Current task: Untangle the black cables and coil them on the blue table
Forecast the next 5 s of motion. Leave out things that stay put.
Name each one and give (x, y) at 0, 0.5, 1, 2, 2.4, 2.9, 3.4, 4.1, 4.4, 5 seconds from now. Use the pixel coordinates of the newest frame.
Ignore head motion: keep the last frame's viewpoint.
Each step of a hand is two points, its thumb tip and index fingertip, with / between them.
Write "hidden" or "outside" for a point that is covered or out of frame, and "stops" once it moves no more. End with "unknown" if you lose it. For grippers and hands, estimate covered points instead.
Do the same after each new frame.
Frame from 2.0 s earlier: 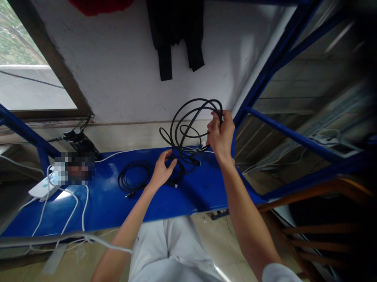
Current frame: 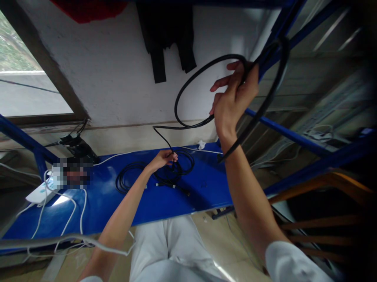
black cable: (218, 90) (181, 126) (147, 152) (193, 105) (204, 106) (211, 97) (221, 83) (135, 161) (137, 175) (124, 175)
left hand: (177, 154)/(175, 153) (170, 147)/(162, 141) (139, 159)/(140, 158) (165, 155)/(163, 144) (162, 159)/(163, 161) (160, 150)/(161, 152) (164, 149)/(166, 148) (145, 190)/(140, 178) (144, 191)/(146, 187) (125, 194)/(120, 186)
right hand: (239, 67)/(230, 68) (203, 88)/(196, 91) (159, 128)/(157, 131) (217, 83)/(207, 94) (218, 83)/(207, 96) unknown

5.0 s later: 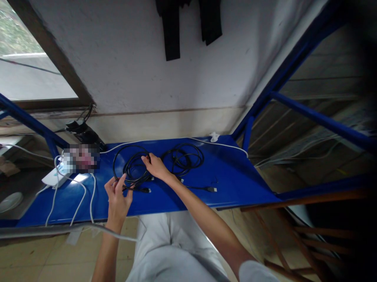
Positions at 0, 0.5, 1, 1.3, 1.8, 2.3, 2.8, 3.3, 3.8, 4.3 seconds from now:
black cable: (131, 166) (136, 170) (135, 167) (130, 163) (114, 171) (115, 176) (115, 180) (119, 174) (132, 176) (140, 176)
left hand: (132, 184)/(127, 177) (124, 184)/(133, 176) (123, 177)/(126, 178) (127, 181)/(131, 177) (110, 184)/(112, 183) unknown
right hand: (142, 156)/(145, 161) (145, 151)/(151, 158) (148, 146)/(148, 149) (152, 138)/(152, 139) (196, 137)/(196, 134) (218, 171)/(217, 167) (211, 172)/(210, 169) (173, 199)/(172, 196) (141, 175)/(134, 181) (157, 166)/(146, 169)

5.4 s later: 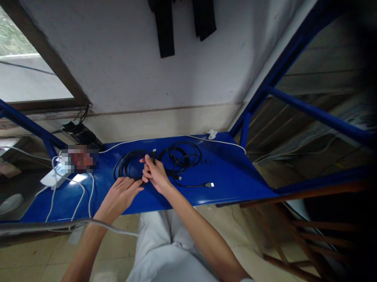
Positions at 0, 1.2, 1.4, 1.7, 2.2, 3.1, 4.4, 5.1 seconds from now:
black cable: (183, 157) (183, 157) (183, 157) (183, 157) (180, 156) (185, 154) (175, 198) (186, 208)
left hand: (141, 189)/(142, 185) (165, 190)/(165, 179) (189, 181)/(192, 173) (189, 168)/(188, 160) (183, 167)/(187, 161) (182, 173)/(192, 167) (181, 225)/(186, 210) (171, 209)/(168, 183)
right hand: (145, 155)/(142, 162) (202, 163)/(203, 157) (204, 159)/(202, 157) (210, 157)/(206, 154) (207, 157)/(206, 151) (156, 210)/(158, 206) (191, 210)/(190, 210) (204, 205)/(204, 212)

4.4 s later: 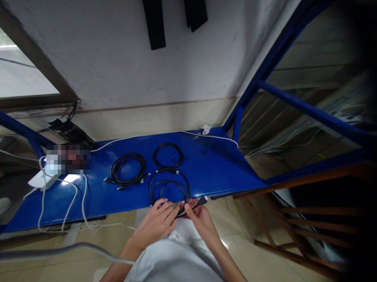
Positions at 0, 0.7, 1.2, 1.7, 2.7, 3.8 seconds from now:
black cable: (170, 193) (181, 201) (192, 199) (217, 193) (161, 185) (123, 168)
left hand: (177, 219)/(181, 205) (166, 204)/(163, 179) (178, 170)/(179, 168) (194, 150)/(194, 150) (129, 205)/(130, 189) unknown
right hand: (186, 204)/(185, 204) (198, 198)/(198, 205) (209, 191)/(210, 197) (237, 192)/(241, 198) (183, 166)/(175, 165) (128, 174)/(142, 156)

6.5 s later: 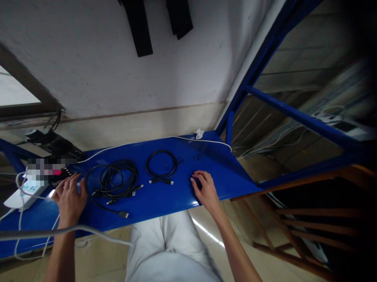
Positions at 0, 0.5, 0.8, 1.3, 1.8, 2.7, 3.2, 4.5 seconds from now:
black cable: (110, 185) (110, 185) (110, 185) (113, 179) stops
black cable: (161, 165) (161, 165) (161, 165) (161, 165) (166, 174) (164, 177) (166, 177) (164, 188)
left hand: (86, 182)/(83, 174) (89, 185)/(86, 177) (108, 193)/(102, 180) (130, 195)/(123, 180) (156, 175)/(157, 164) (165, 157)/(169, 157) (172, 153)/(174, 151) (154, 215)/(172, 203)
right hand: (194, 180)/(192, 176) (194, 161)/(196, 153) (189, 161)/(189, 156) (163, 180)/(160, 176) (171, 182)/(170, 182) (172, 179)/(167, 179) (184, 157)/(180, 157) (182, 204)/(170, 201)

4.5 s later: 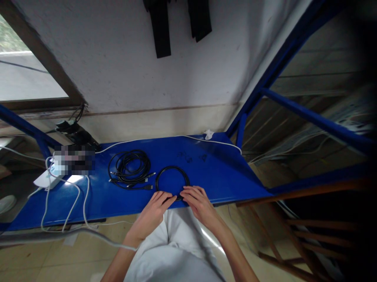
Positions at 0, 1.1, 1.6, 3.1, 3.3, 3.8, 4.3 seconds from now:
black cable: (128, 168) (128, 168) (131, 167) (145, 175) (145, 175) (149, 177) (154, 181)
black cable: (173, 183) (168, 181) (180, 175) (147, 176) (146, 175) (151, 178) (156, 182)
left hand: (161, 207)/(179, 197) (161, 202)/(170, 196) (116, 188)/(130, 167) (140, 193)/(143, 184) (145, 196)/(145, 185) (148, 195)/(147, 191) (149, 200)/(151, 196)
right hand: (188, 200)/(178, 196) (167, 202)/(169, 200) (173, 193)/(177, 194) (143, 196)/(146, 188) (154, 191)/(156, 172) (171, 153)/(175, 144) (142, 152)/(138, 146)

